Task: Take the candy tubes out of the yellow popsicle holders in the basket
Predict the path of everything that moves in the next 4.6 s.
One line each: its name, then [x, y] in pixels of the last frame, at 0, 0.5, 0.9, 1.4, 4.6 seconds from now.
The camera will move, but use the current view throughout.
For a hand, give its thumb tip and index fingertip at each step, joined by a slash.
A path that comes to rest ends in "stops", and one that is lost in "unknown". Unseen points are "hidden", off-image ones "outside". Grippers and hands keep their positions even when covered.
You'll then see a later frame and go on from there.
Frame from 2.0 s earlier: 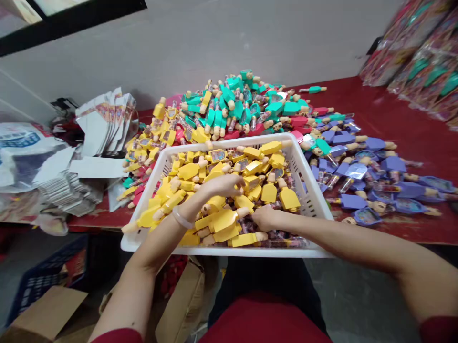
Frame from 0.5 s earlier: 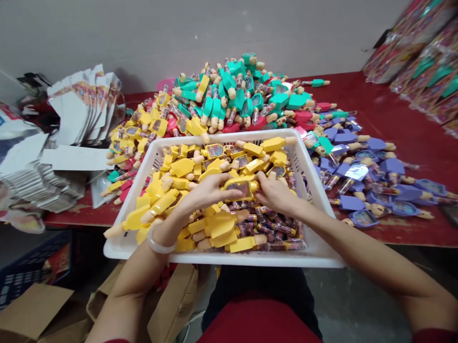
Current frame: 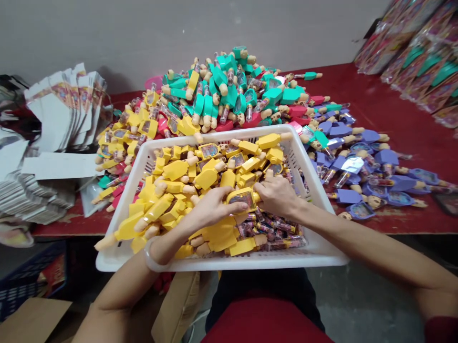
yellow popsicle holder: [241, 199] [245, 198] [245, 191] [158, 101] hidden
left hand: [249, 205]/[240, 202] [250, 208]/[240, 202] [242, 198]/[240, 187] [208, 143]/[204, 140] unknown
right hand: [258, 195]/[258, 194] [258, 203]/[260, 201] [255, 200]/[254, 192] [272, 232]/[272, 233] [229, 202]/[239, 203]

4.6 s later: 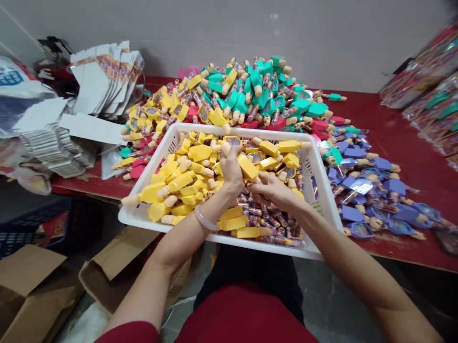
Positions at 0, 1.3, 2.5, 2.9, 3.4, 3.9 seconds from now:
yellow popsicle holder: hidden hidden hidden [283, 208] [275, 198] [268, 205]
yellow popsicle holder: hidden hidden [267, 210] [264, 217] [259, 226] [257, 230]
right hand: [249, 188]/[257, 191] [294, 151]/[294, 151] [298, 181]/[295, 182] [298, 187]/[297, 176] [290, 212]/[287, 199] [283, 214]/[283, 209]

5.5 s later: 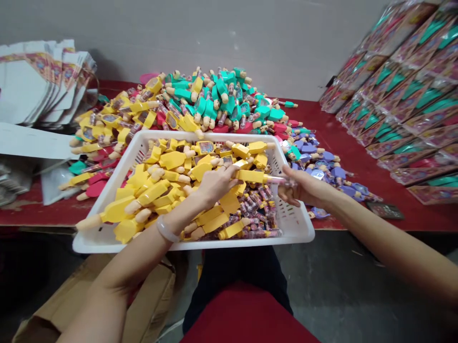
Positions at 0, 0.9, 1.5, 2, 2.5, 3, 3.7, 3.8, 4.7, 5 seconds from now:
yellow popsicle holder: [229, 201] [244, 197] [254, 195] [254, 214] [256, 223] [253, 225] [265, 217] [256, 199] hidden hidden
candy tube with yellow cap: hidden hidden [274, 202] [273, 219] [272, 225] hidden hidden hidden hidden hidden
right hand: [278, 171]/[273, 189] [264, 205]/[261, 192] [269, 205]/[272, 207] [273, 223]/[272, 222] [274, 224]/[273, 222] [272, 221]/[270, 220] [271, 232]/[282, 225] [270, 212]/[274, 208] [263, 193]/[259, 186] [258, 199]/[253, 191]

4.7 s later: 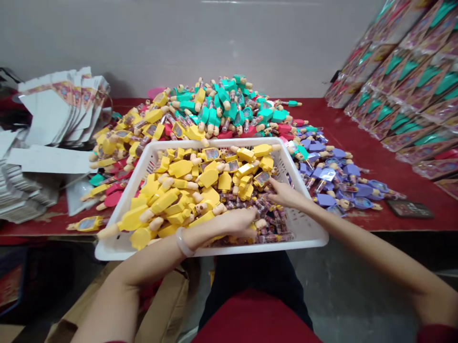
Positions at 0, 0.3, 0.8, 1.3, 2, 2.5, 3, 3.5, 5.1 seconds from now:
yellow popsicle holder: hidden [251, 187] [250, 196] [253, 211] [257, 217] [256, 205] [260, 208] [181, 110] hidden
right hand: [271, 196]/[266, 188] [265, 202]/[260, 195] [265, 197]/[268, 199] [265, 207]/[265, 209] [264, 219]/[263, 215] [266, 203]/[264, 201] [265, 217]/[264, 214] unknown

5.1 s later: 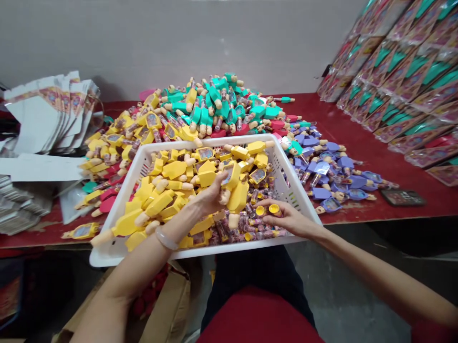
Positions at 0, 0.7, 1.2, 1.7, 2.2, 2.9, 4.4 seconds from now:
yellow popsicle holder: hidden [248, 210] [245, 224] [250, 225] [247, 236] [255, 221] hidden
candy tube with yellow cap: [260, 211] [261, 213] [263, 222] [265, 228] [263, 235] hidden hidden
candy tube with yellow cap: [275, 210] [275, 221] [276, 232] [282, 239] [280, 257] [274, 212] [279, 207]
right hand: [262, 222]/[255, 210] [268, 219]/[259, 206] [271, 227]/[260, 213] [271, 236]/[264, 221] [270, 245]/[261, 229] [258, 222]/[263, 225] [270, 208]/[277, 213]

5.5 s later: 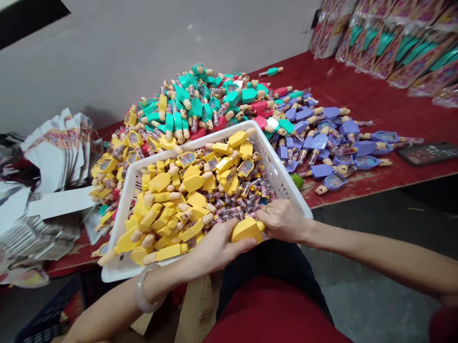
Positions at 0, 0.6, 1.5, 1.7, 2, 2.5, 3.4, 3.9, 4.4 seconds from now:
yellow popsicle holder: [247, 231] [247, 237] [230, 224] [156, 156] hidden hidden hidden hidden hidden
yellow popsicle holder: hidden hidden hidden hidden hidden [224, 183] [194, 170] [197, 170] [198, 169]
left hand: [256, 242]/[245, 239] [258, 242]/[252, 250] [224, 227]/[222, 215] [160, 164]/[146, 157] [202, 150]/[192, 141] [228, 181]/[221, 171] [188, 160]/[194, 166] [192, 160]/[201, 168] [193, 160]/[198, 164]
right hand: [262, 220]/[262, 220] [259, 223]/[262, 223] [247, 221]/[244, 214] [244, 178]/[240, 167] [253, 183]/[250, 184] [241, 191]/[241, 187] [210, 174]/[209, 167] [212, 175]/[210, 167] [210, 172]/[213, 168]

